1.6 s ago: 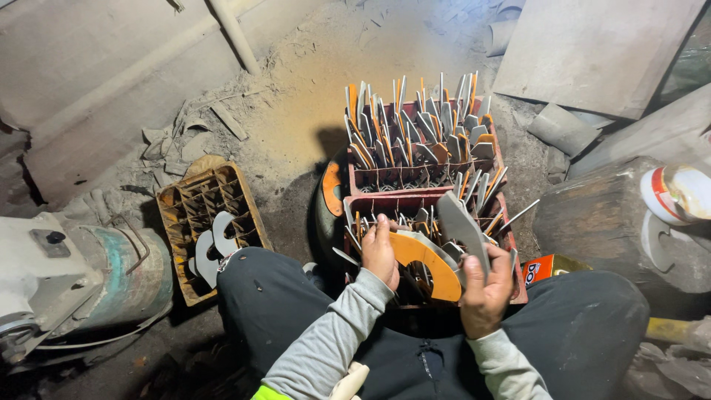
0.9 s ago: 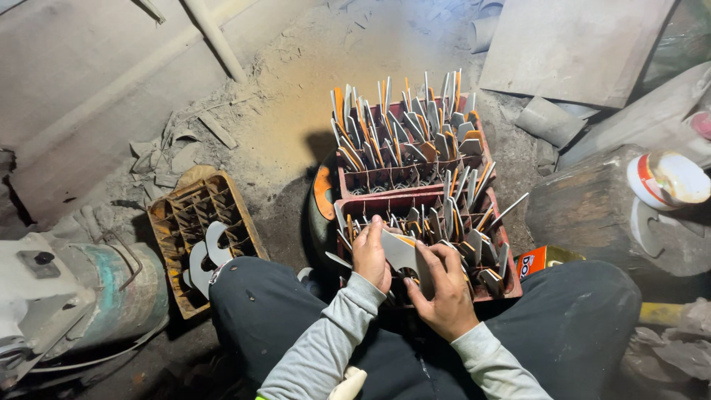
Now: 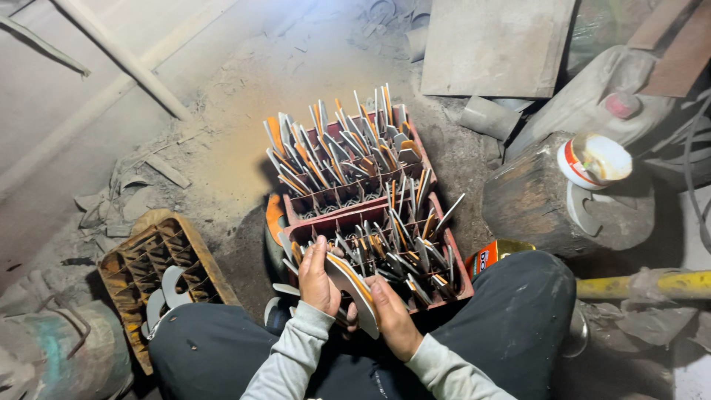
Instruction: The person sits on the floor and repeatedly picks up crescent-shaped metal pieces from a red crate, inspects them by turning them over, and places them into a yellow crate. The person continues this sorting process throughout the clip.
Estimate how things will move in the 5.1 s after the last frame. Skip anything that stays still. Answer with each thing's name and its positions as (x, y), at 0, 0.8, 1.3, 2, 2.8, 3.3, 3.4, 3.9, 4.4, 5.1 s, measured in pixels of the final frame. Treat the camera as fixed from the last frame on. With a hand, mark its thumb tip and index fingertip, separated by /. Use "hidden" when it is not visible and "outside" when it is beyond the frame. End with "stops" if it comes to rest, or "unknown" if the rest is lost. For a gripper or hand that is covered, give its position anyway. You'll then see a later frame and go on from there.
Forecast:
grey and orange crescent stack: (351, 287) (347, 285) (349, 286) (354, 286) (359, 283) (376, 264) (369, 274) (370, 286) (379, 286) (259, 276)
left hand: (319, 239)/(331, 245) (315, 237)/(332, 237) (320, 235)/(330, 229) (327, 237)/(340, 242) (327, 235)/(340, 240) (301, 237)/(336, 228) (296, 238)/(338, 231) (307, 240)/(332, 262) (327, 254)/(348, 280) (183, 330)/(199, 318)
right hand: (376, 284)/(356, 288) (352, 323)/(351, 289) (350, 328)/(348, 293) (357, 328)/(353, 292) (353, 319)/(347, 293) (389, 291)/(387, 273) (390, 293)/(382, 280) (383, 276)/(375, 291) (382, 273)/(378, 285) (322, 264)/(315, 254)

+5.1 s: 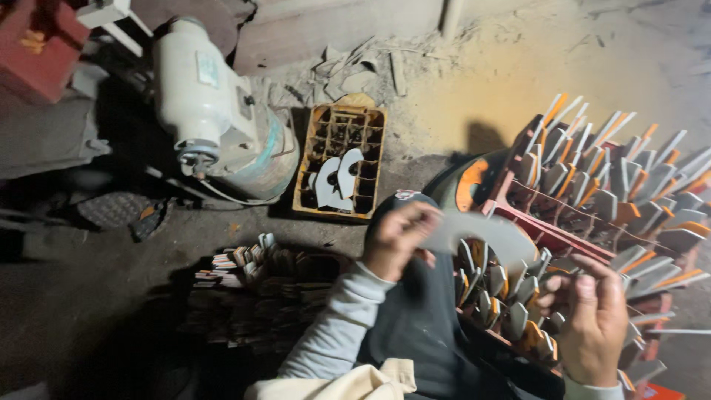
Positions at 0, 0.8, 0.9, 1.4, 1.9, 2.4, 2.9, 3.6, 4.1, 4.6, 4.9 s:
grey and orange crescent stack: (480, 231) (345, 174) (367, 164) stops
grey crescent piece: hidden hidden hidden hidden hidden (626, 278) (623, 270) outside (626, 294) (604, 303) (617, 302)
orange and grey crescent pair: hidden hidden hidden hidden hidden (675, 291) (670, 283) outside outside outside outside
left hand: (429, 223)/(436, 223) (334, 184)/(335, 184) (354, 170)/(355, 168) (622, 261)/(625, 234) (632, 286)/(641, 265) (641, 284)/(638, 264) (655, 259)/(640, 245) outside (630, 251)/(619, 256) (579, 247)/(591, 249) (580, 239)/(595, 247)
right hand: (581, 281)/(572, 265) (495, 331)/(487, 324) (497, 329)/(491, 325) (516, 357)/(519, 373) (521, 384)/(523, 367) (525, 388)/(522, 366) (526, 385)/(521, 364) (696, 343)/outside (635, 340)/(647, 338) (669, 340)/(672, 343) outside

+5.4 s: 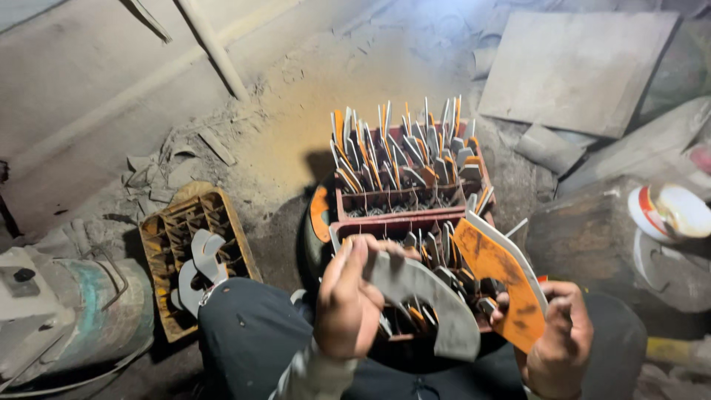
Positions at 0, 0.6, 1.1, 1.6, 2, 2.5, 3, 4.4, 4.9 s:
grey crescent piece: (433, 293) (440, 293) (451, 309) (460, 316) (485, 346) (485, 343) (458, 310) stops
orange and grey crescent pair: (507, 278) (564, 384) outside outside outside outside outside outside outside
left hand: (357, 243)/(379, 252) (385, 245)/(401, 253) (402, 250)/(418, 263) (415, 256)/(428, 269) (451, 285)/(462, 296) (461, 293)/(473, 303) (407, 256)/(419, 264) (406, 251)/(422, 262) (413, 254)/(425, 265)
right hand: (569, 309)/(536, 292) (621, 395)/(589, 395) outside outside (519, 396)/(526, 380) (502, 366)/(506, 355) outside (701, 386)/(683, 393) outside

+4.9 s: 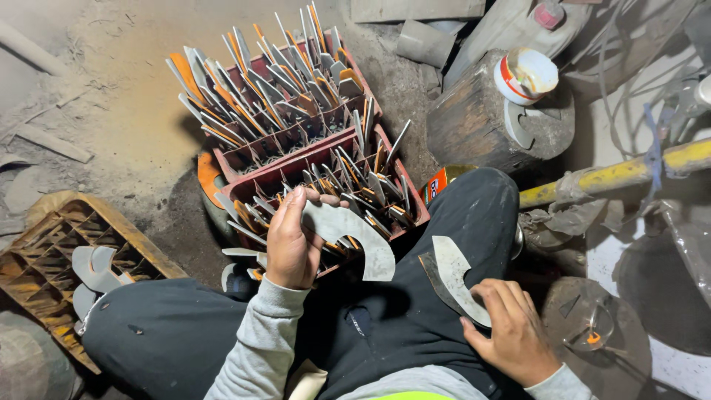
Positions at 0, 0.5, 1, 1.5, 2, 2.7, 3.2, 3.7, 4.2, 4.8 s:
grey crescent piece: (355, 229) (372, 241) (372, 233) (354, 239) (376, 245) (359, 243) (360, 238) (364, 247) (372, 260) (361, 247)
orange and grey crescent pair: (454, 281) (461, 267) (372, 254) (366, 248) (359, 261) (343, 249) (345, 243) (351, 251) (360, 265) (352, 251)
left hand: (299, 190)/(315, 196) (322, 196)/(339, 204) (341, 206)/(361, 214) (310, 200)/(340, 214) (326, 200)/(334, 207) (323, 205)/(345, 202) (325, 205)/(349, 196) (334, 203)/(342, 202) (343, 206)/(353, 205) (343, 206)/(350, 203)
right hand: (466, 320)/(475, 290) (494, 289)/(493, 266) (418, 261)/(427, 240) (390, 262)/(408, 239) (403, 250)/(381, 243) (374, 270)/(371, 250) (377, 275)/(373, 254) (387, 291)/(382, 261) (391, 306)/(383, 273) (379, 287)/(379, 267)

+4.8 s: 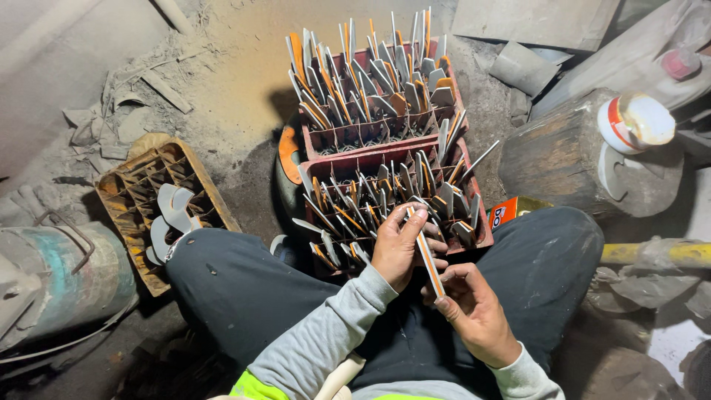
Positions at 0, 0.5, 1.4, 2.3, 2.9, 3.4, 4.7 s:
grey crescent piece: (429, 256) (441, 251) (423, 265) (118, 251) (166, 239) stops
orange and grey crescent pair: (425, 257) (437, 254) (421, 267) (118, 251) (166, 239) stops
left hand: (421, 212)/(426, 210) (437, 221)/(431, 214) (387, 214)/(411, 240) (110, 302)/(127, 289) (173, 259)/(177, 262) (156, 178)/(162, 172) (377, 181)/(371, 174)
right hand: (440, 299)/(442, 280) (438, 270)/(450, 254) (443, 240)/(430, 254) (364, 227)/(355, 211) (427, 258)/(421, 251) (470, 191)/(463, 201) (444, 141)/(473, 120)

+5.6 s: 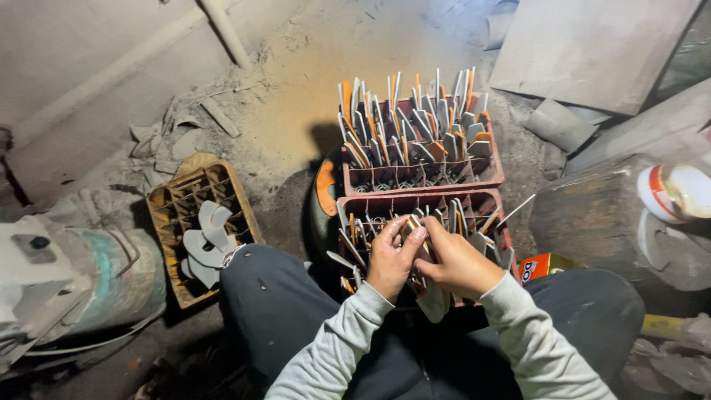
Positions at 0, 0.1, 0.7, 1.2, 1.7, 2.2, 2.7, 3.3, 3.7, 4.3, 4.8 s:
grey and orange crescent stack: (427, 264) (423, 266) (435, 260) (416, 267) (429, 267) (420, 274) (418, 266) (411, 267) (414, 279) (414, 276) (418, 281)
left hand: (418, 228)/(415, 214) (408, 230)/(410, 221) (387, 227)/(394, 226) (375, 221)/(393, 230) (370, 219)/(391, 233) (392, 223)/(400, 232) (392, 229)/(403, 222) (393, 228)/(409, 227) (394, 228)/(407, 230) (395, 225)/(405, 228) (408, 233)/(412, 231)
right hand: (414, 260)/(420, 221) (411, 268)/(420, 233) (467, 259)/(458, 250) (435, 269)/(434, 262) (442, 275)/(455, 250) (434, 279)/(434, 255) (440, 280)/(431, 262) (427, 303)/(421, 271) (421, 332)/(418, 276) (426, 330)/(425, 288) (430, 329)/(431, 290)

